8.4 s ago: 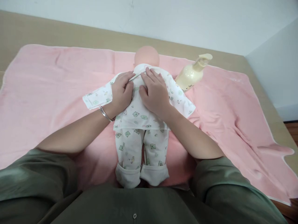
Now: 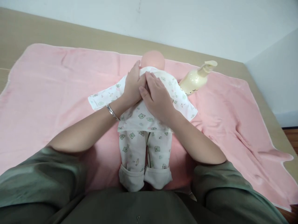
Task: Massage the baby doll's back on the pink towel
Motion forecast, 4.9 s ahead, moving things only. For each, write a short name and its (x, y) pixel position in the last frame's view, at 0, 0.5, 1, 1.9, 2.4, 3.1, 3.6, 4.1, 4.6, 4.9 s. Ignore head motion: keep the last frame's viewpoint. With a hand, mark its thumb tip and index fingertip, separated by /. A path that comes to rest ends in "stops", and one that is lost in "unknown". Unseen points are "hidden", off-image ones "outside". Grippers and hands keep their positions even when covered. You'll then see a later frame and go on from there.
right hand: (140, 86)/(142, 71) (145, 94)/(147, 79) (153, 83)/(154, 71) (143, 99)/(141, 82) (147, 90)/(151, 74) (153, 82)/(157, 74) (152, 87)/(155, 78) (152, 85)/(153, 85) (155, 84)/(154, 90) (153, 82)/(151, 82)

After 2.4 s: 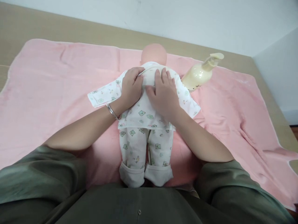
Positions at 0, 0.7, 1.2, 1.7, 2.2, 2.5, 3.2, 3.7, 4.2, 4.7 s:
left hand: (142, 74)/(145, 71) (149, 84)/(150, 71) (145, 76)/(147, 71) (147, 74)/(148, 75) (149, 78)/(151, 80) (149, 75)/(149, 79) (157, 83)/(155, 84) (151, 76)/(147, 83) (145, 78)/(146, 82) (150, 83)/(149, 79)
right hand: (148, 86)/(152, 70) (154, 77)/(158, 70) (153, 83)/(156, 74) (153, 81)/(154, 81) (155, 80)/(155, 86) (154, 77)/(152, 78) (157, 76)/(155, 79) (152, 82)/(153, 74) (152, 85)/(151, 76) (158, 78)/(155, 71)

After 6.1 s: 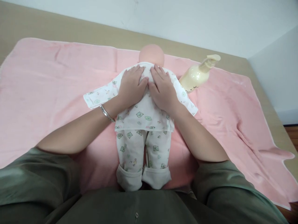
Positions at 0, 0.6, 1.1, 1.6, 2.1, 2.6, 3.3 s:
left hand: (146, 77)/(148, 68) (151, 85)/(151, 73) (150, 82)/(148, 71) (145, 75)/(145, 70) (149, 80)/(150, 71) (148, 80)/(147, 71) (147, 76)/(146, 72)
right hand: (150, 82)/(147, 69) (154, 79)/(151, 66) (154, 79)/(155, 66) (147, 86)/(150, 70) (152, 82)/(157, 71) (151, 80)/(156, 68) (149, 89)/(152, 74)

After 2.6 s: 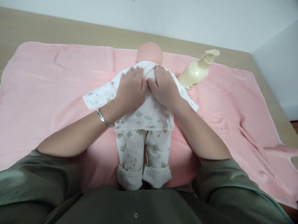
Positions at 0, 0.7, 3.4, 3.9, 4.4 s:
right hand: (149, 79)/(154, 66) (147, 88)/(150, 73) (145, 83)/(139, 70) (134, 91)/(137, 73) (159, 61)/(153, 29)

